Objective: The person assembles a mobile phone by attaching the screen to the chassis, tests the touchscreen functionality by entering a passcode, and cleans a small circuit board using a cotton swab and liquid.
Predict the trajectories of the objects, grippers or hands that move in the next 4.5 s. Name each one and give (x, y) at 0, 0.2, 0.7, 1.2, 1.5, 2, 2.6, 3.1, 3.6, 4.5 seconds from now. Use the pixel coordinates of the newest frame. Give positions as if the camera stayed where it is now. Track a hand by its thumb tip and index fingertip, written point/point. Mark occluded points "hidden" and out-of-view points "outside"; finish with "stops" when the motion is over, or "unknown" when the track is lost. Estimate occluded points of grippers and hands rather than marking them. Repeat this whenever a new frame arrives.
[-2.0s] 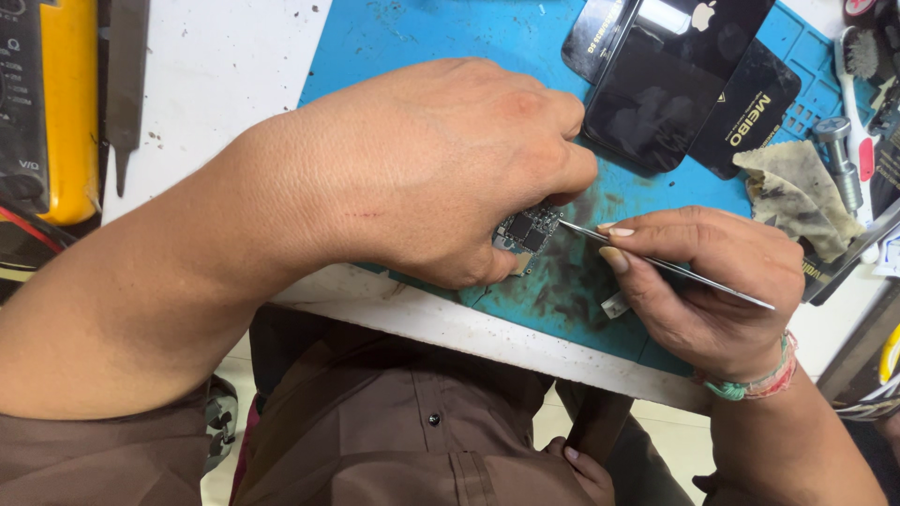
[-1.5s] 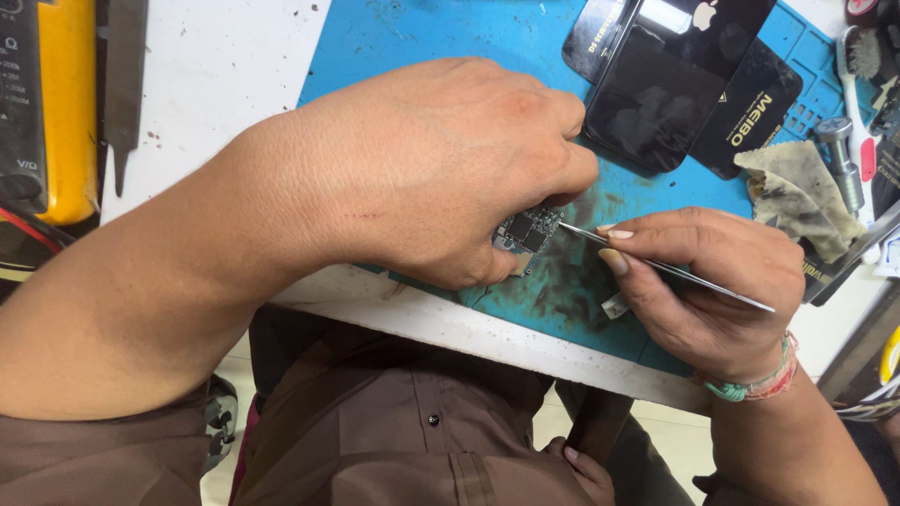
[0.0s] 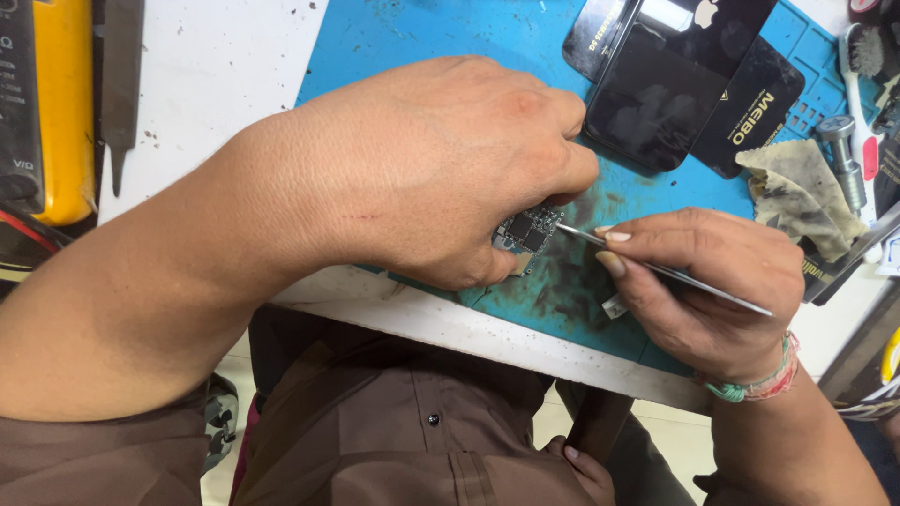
curved metal tweezers: (665, 271) (663, 275) (667, 264) hidden hidden hidden hidden (809, 157) stops
small green circuit board: (525, 232) (524, 231) (523, 230) (520, 237) (519, 247) (521, 256) (486, 260) (520, 235) (533, 247) (511, 253)
soldering iron with dark handle: hidden hidden hidden hidden hidden hidden hidden hidden (748, 262) (696, 346)
left hand: (510, 256)/(537, 192) (509, 255)/(539, 188) (509, 255)/(537, 190) (507, 265)/(536, 192) (503, 263)/(542, 191) (509, 254)/(559, 195) (527, 243)/(551, 171) outside (516, 281)/(557, 190) (478, 293)/(519, 210)
right hand: (609, 250)/(620, 237) (608, 251)/(618, 239) (609, 247)/(619, 234) (825, 202)/(813, 205) (821, 138)/outside unknown

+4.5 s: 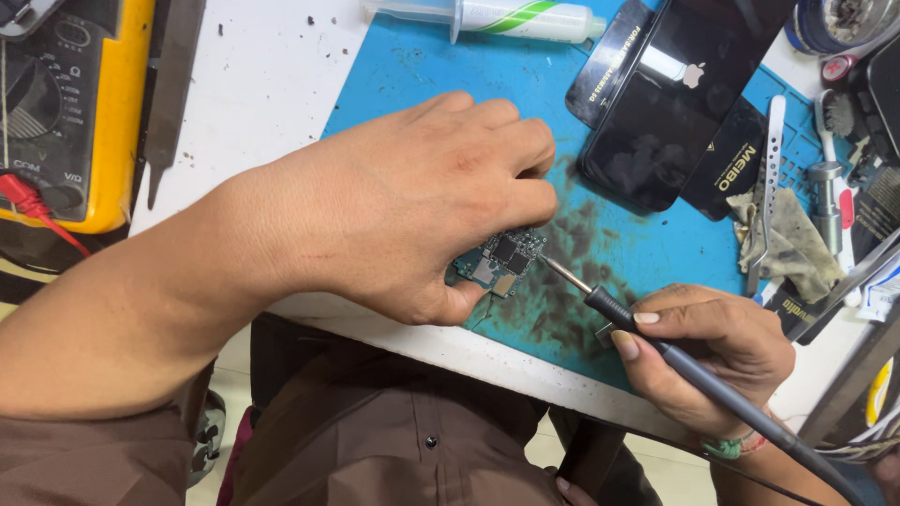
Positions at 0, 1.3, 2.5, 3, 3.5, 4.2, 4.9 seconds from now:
soldering iron with dark handle: (675, 358) (674, 359) (718, 345) (776, 328) (864, 308) (677, 179) (742, 208)
left hand: (471, 296)/(511, 219) (471, 298)/(510, 222) (475, 291)/(513, 211) (561, 337)/(624, 189) unknown
right hand: (626, 334)/(646, 321) (629, 333)/(649, 321) (684, 321)/(716, 320) (779, 339)/(807, 319) (878, 366)/(863, 288) (575, 223)/(674, 122) (621, 222)/(729, 127)

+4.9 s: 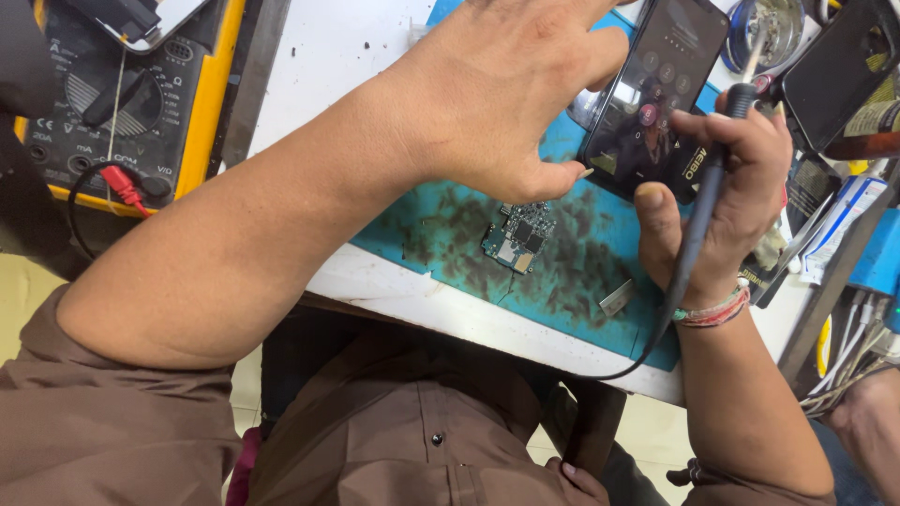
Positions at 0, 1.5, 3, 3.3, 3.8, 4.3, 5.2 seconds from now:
soldering iron with dark handle: (717, 162) (770, 151) (789, 147) (788, 147) (761, 158) (773, 154) (787, 161)
left hand: (571, 167)/(582, 73) (573, 162)/(587, 93) (573, 163)/(582, 102) (574, 161)/(582, 105) (579, 162)/(582, 101) (624, 239)/(679, 63) unknown
right hand: (624, 180)/(699, 104) (718, 153)/(770, 105) (731, 140)/(798, 86) (732, 143)/(799, 90) (729, 153)/(748, 122) (744, 154)/(763, 114) (756, 158)/(778, 114)

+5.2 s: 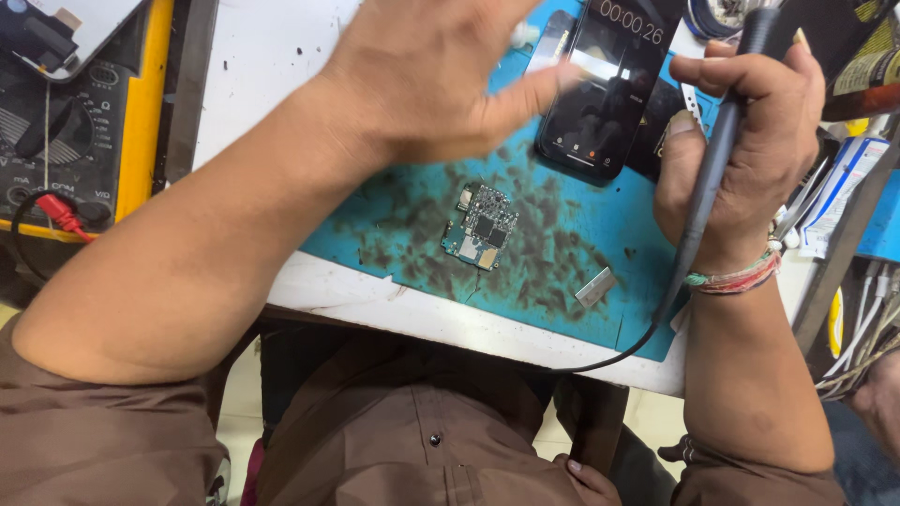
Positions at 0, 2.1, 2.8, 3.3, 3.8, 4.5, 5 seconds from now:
black smartphone: (612, 77) (612, 77) (612, 77) (612, 77) (607, 57) outside (749, 15)

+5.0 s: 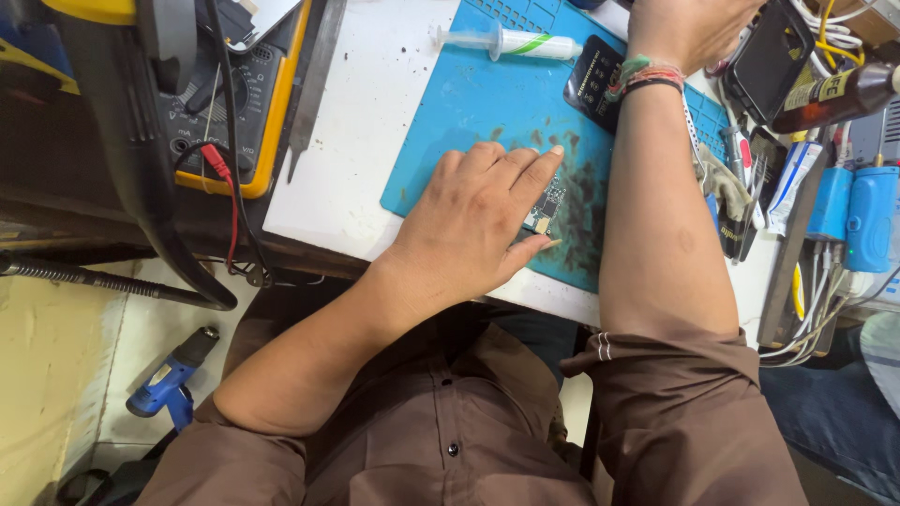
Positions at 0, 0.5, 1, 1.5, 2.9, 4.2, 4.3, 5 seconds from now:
black smartphone: (724, 53) (657, 17) hidden hidden hidden hidden hidden hidden
white and red toothbrush: (740, 143) (740, 143) (740, 143) (730, 131) (626, 186) (621, 177) (622, 181) (612, 178)
right hand: outside (767, 6)/(789, 1) (727, 132)/(740, 133) (735, 148)/(737, 131) (605, 211)/(592, 194) (606, 206)/(593, 194) (605, 210)/(592, 196) (598, 210)/(583, 195)

